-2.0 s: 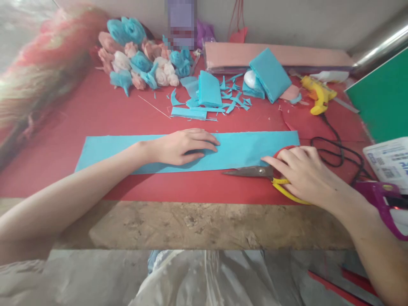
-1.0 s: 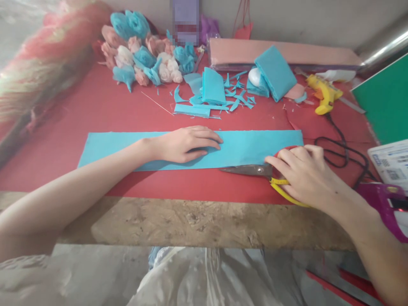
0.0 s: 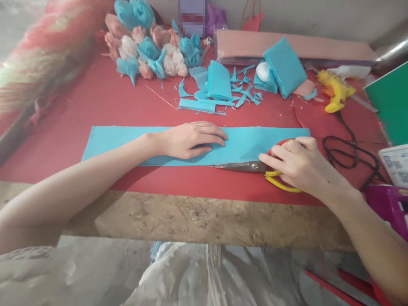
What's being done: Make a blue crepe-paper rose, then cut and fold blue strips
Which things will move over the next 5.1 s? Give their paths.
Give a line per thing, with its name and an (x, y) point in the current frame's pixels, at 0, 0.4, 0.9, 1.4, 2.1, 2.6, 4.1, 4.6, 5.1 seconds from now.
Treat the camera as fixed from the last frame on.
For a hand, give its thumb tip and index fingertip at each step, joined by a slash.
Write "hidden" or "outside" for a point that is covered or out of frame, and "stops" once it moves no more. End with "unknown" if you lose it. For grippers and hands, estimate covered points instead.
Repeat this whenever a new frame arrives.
red and yellow handled scissors: (260, 167) (256, 167) (249, 168) (261, 169) (268, 171) (261, 169) (248, 172) (248, 171) (233, 172)
long blue crepe-paper strip: (212, 151) (212, 151) (212, 151) (217, 151) (227, 151) (228, 151) hidden (228, 150) (228, 150)
right hand: (278, 160)/(262, 159) (271, 164)/(259, 156) (265, 159)/(252, 159) (282, 162)/(260, 161) (280, 168)/(264, 153) (281, 162)/(260, 159) (265, 164)/(249, 163) (261, 170)/(250, 161) (243, 167)/(238, 165)

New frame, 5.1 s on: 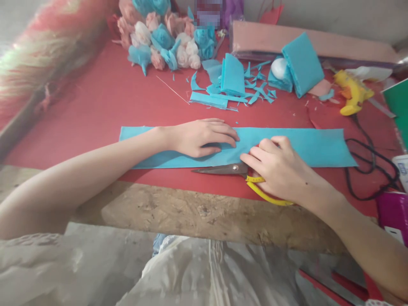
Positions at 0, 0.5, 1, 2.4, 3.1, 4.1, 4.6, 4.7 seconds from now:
red and yellow handled scissors: (242, 170) (243, 174) (268, 180) (254, 177) (237, 177) (245, 185) (239, 183) (234, 183)
long blue crepe-paper strip: (239, 147) (240, 147) (254, 152) (253, 149) (249, 144) (259, 149) (255, 145) (255, 145)
left hand: (218, 151)/(238, 151) (219, 151)/(238, 151) (220, 154)/(237, 153) (219, 161)/(236, 152) (218, 161)/(237, 152) (197, 167)/(215, 159) stops
right hand: (253, 166)/(248, 163) (256, 167)/(237, 161) (282, 174)/(257, 165) (269, 170)/(256, 169) (247, 176)/(242, 170) (257, 178)/(242, 173) (249, 181)/(240, 171) (243, 180)/(236, 173)

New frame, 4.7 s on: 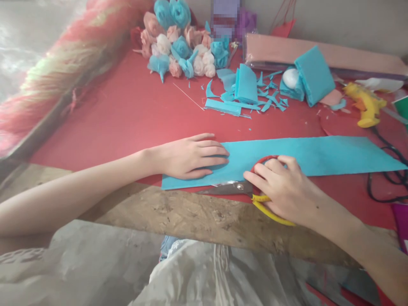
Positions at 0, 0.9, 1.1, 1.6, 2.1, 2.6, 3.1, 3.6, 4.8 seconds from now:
red and yellow handled scissors: (247, 189) (248, 194) (252, 197) (251, 197) (248, 196) (249, 195) (249, 189) (257, 161) (250, 158)
long blue crepe-paper strip: (271, 151) (271, 155) (271, 156) (264, 156) (262, 155) (268, 153) (287, 132) (260, 119) (268, 116)
left hand: (211, 174)/(228, 166) (212, 174)/(228, 164) (213, 169)/(225, 160) (230, 142)/(227, 146) (313, 146)/(300, 147) (336, 149)/(352, 149) (347, 101)/(353, 96) (303, 81)/(311, 83) (216, 158)/(229, 142)
right hand: (257, 186)/(249, 178) (267, 193)/(251, 186) (274, 198)/(254, 188) (263, 198)/(251, 185) (263, 199)/(251, 187) (262, 198)/(251, 186) (260, 190)/(254, 182) (271, 162)/(262, 154) (266, 157)/(249, 147)

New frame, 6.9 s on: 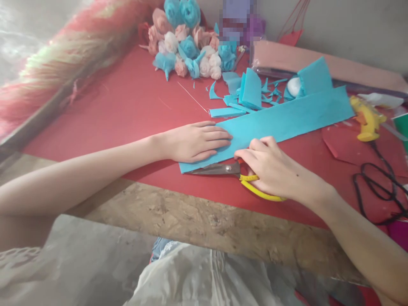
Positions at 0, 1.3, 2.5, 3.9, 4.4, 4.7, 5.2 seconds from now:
red and yellow handled scissors: (235, 169) (230, 172) (215, 179) (204, 100) (209, 101) stops
long blue crepe-paper strip: (269, 124) (267, 126) (269, 126) (283, 128) (265, 136) (268, 136) (263, 136)
left hand: (216, 155)/(231, 148) (216, 155)/(231, 146) (217, 155)/(232, 147) (199, 171)/(222, 172) (197, 170)/(195, 168) (197, 163)/(197, 170) (202, 165)/(195, 169)
right hand: (252, 167)/(240, 160) (247, 163)/(236, 166) (230, 168)/(225, 171) (223, 107)/(221, 96) (266, 169)/(251, 163) (262, 164)/(247, 163) (257, 165)/(246, 163)

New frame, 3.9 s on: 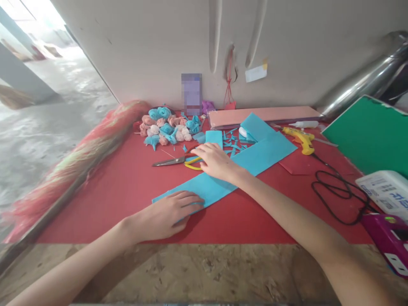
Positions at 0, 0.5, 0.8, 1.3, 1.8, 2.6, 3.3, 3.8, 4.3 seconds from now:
long blue crepe-paper strip: (239, 167) (232, 174) (232, 174) (229, 175) (228, 174) (214, 182) (220, 188) (225, 188) (231, 201)
left hand: (188, 218)/(206, 212) (185, 217)/(185, 216) (184, 211)/(186, 217) (188, 211)/(184, 216) (186, 213)/(185, 216) (179, 193)/(172, 195) (181, 201)/(179, 199) (182, 208)/(182, 204) (180, 218)/(189, 200)
right hand: (195, 163)/(193, 155) (238, 200)/(229, 197) (232, 198)/(223, 200) (232, 198)/(222, 200) (233, 198)/(221, 194) (228, 189)/(225, 196) (278, 146)/(278, 152) (285, 133)/(286, 132) (293, 143)/(295, 142)

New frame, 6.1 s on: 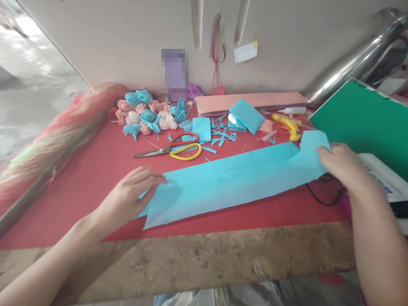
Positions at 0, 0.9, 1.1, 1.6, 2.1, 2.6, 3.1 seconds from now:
long blue crepe-paper strip: (233, 185) (246, 183) stops
left hand: (156, 187)/(168, 185) (182, 236)/(200, 222) (184, 230)/(197, 208) (185, 223)/(194, 199) (184, 219)/(193, 198) (185, 221)/(194, 197) (185, 222)/(193, 198)

